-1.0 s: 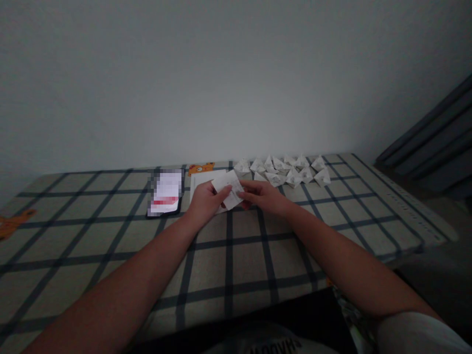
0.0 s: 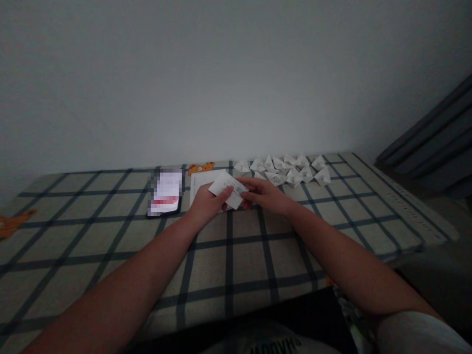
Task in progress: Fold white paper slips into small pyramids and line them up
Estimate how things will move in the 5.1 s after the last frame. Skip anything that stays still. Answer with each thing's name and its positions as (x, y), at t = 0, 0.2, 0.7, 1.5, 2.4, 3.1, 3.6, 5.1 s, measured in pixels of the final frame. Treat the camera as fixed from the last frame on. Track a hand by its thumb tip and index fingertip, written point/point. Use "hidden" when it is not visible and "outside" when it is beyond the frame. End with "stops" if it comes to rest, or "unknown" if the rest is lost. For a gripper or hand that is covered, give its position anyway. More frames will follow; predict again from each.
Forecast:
folded white paper slip: (230, 189) (229, 189) (230, 189) (230, 190) (234, 199) (237, 197) (234, 197) (237, 191)
right hand: (241, 196)/(232, 181) (242, 193)/(232, 180) (241, 194)/(232, 180) (242, 192)/(230, 185) (242, 194)/(241, 193) (243, 186)/(248, 189) (242, 190)/(243, 189) (247, 180)/(247, 185)

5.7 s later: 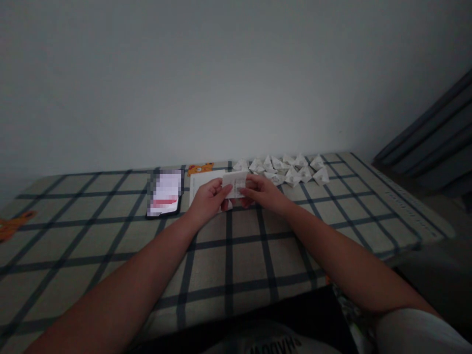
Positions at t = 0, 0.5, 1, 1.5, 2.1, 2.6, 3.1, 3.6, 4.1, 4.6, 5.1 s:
folded white paper slip: (235, 185) (234, 185) (235, 193) (234, 197) (236, 198) (233, 192) (229, 189) stops
left hand: (234, 187)/(233, 190) (232, 190)/(231, 188) (231, 190)/(234, 186) (231, 192)/(236, 185) (236, 190)/(238, 182) (232, 186)/(227, 183) (234, 187)/(233, 182) (232, 190)/(232, 182) (231, 189)/(232, 180) (229, 187)/(233, 181) (231, 190)/(235, 186)
right hand: (240, 190)/(239, 187) (244, 186)/(247, 185) (244, 189)/(248, 188) (244, 188)/(248, 189) (243, 191)/(243, 185) (242, 189)/(241, 175) (244, 191)/(241, 189) (238, 202)/(235, 197) (238, 201)/(237, 194) (238, 202)/(238, 192) (239, 199)/(238, 196)

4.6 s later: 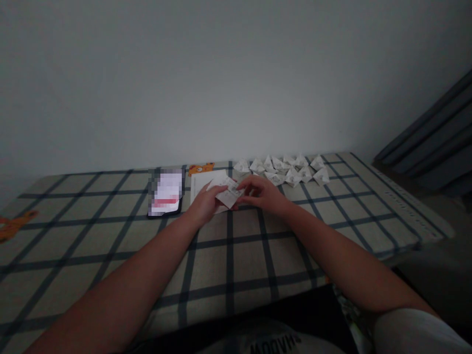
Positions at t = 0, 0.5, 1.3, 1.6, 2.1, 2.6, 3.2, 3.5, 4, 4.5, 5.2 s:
folded white paper slip: (228, 191) (228, 192) (234, 198) (235, 197) (234, 194) (235, 192) (235, 192) (236, 191) (238, 193) (241, 197) (240, 197)
left hand: (229, 186)/(234, 181) (231, 190)/(235, 186) (233, 187)/(235, 186) (232, 186)/(234, 185) (232, 184)/(232, 182) (233, 184)/(232, 183) (232, 183)/(231, 182) (233, 184)/(232, 183) (234, 186)/(234, 184) (238, 193)/(238, 193) (236, 190)/(237, 193)
right hand: (239, 202)/(238, 191) (239, 199)/(238, 196) (242, 191)/(243, 194) (242, 189)/(244, 193) (242, 190)/(241, 189) (243, 187)/(243, 183) (242, 185)/(239, 186) (244, 184)/(243, 189) (243, 186)/(243, 189) (245, 186)/(247, 191) (244, 185)/(250, 194)

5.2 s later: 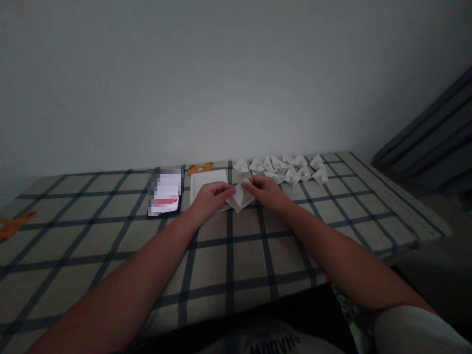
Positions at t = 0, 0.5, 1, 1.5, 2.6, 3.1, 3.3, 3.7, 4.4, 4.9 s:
folded white paper slip: (240, 197) (240, 194) (240, 192) (239, 191) (236, 197) (235, 195) (231, 191) (237, 197) (236, 194) (233, 191)
left hand: (236, 190)/(236, 193) (235, 190)/(234, 192) (236, 191)/(233, 192) (235, 189)/(231, 192) (236, 193)/(232, 196) (233, 186)/(229, 196) (225, 180)/(223, 194) (236, 188)/(230, 199) (236, 191)/(229, 197) (225, 181)/(222, 194)
right hand: (243, 185)/(250, 193) (243, 187)/(245, 194) (242, 188)/(245, 195) (241, 191)/(243, 191) (239, 199)/(237, 202) (238, 195)/(243, 203) (238, 194)/(243, 200) (239, 195)/(235, 195) (241, 196)/(239, 197) (243, 195)/(243, 196)

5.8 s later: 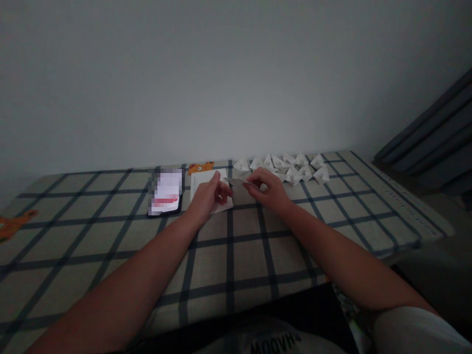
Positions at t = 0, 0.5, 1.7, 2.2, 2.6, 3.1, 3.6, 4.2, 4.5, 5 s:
folded white paper slip: (237, 184) (236, 189) (238, 186) (239, 187) (241, 187) (240, 187) (242, 193) (241, 181) (239, 186) (238, 181)
left hand: (219, 174)/(231, 193) (232, 182)/(236, 184) (237, 190)/(240, 191) (237, 189)/(237, 191) (236, 188)/(236, 192) (235, 187)/(234, 193) (239, 193)/(237, 196) (235, 185)/(235, 189) (234, 189)/(232, 196) (232, 185)/(233, 190)
right hand: (247, 187)/(247, 188) (240, 201)/(238, 192) (246, 184)/(248, 183) (244, 184)/(248, 184) (246, 183)/(250, 178) (246, 181)/(246, 178) (244, 186)/(241, 184) (243, 187)/(243, 169) (242, 190)/(239, 173) (241, 191)/(241, 184)

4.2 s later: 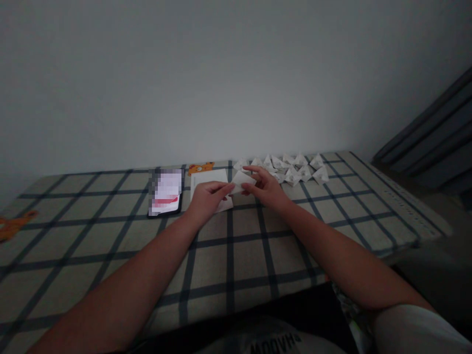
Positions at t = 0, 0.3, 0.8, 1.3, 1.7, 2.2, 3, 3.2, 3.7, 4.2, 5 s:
folded white paper slip: (241, 182) (239, 186) (238, 182) (240, 184) (240, 184) (238, 181) (237, 178) (234, 175) (236, 177) (234, 176) (238, 177)
right hand: (243, 187)/(243, 170) (242, 191)/(239, 173) (241, 191)/(241, 184) (242, 187)/(243, 195) (250, 178)/(244, 196) (242, 186)/(246, 196) (238, 195)/(240, 187) (240, 192)/(243, 180) (244, 184)/(245, 184) (243, 186)/(242, 181) (240, 191)/(241, 190)

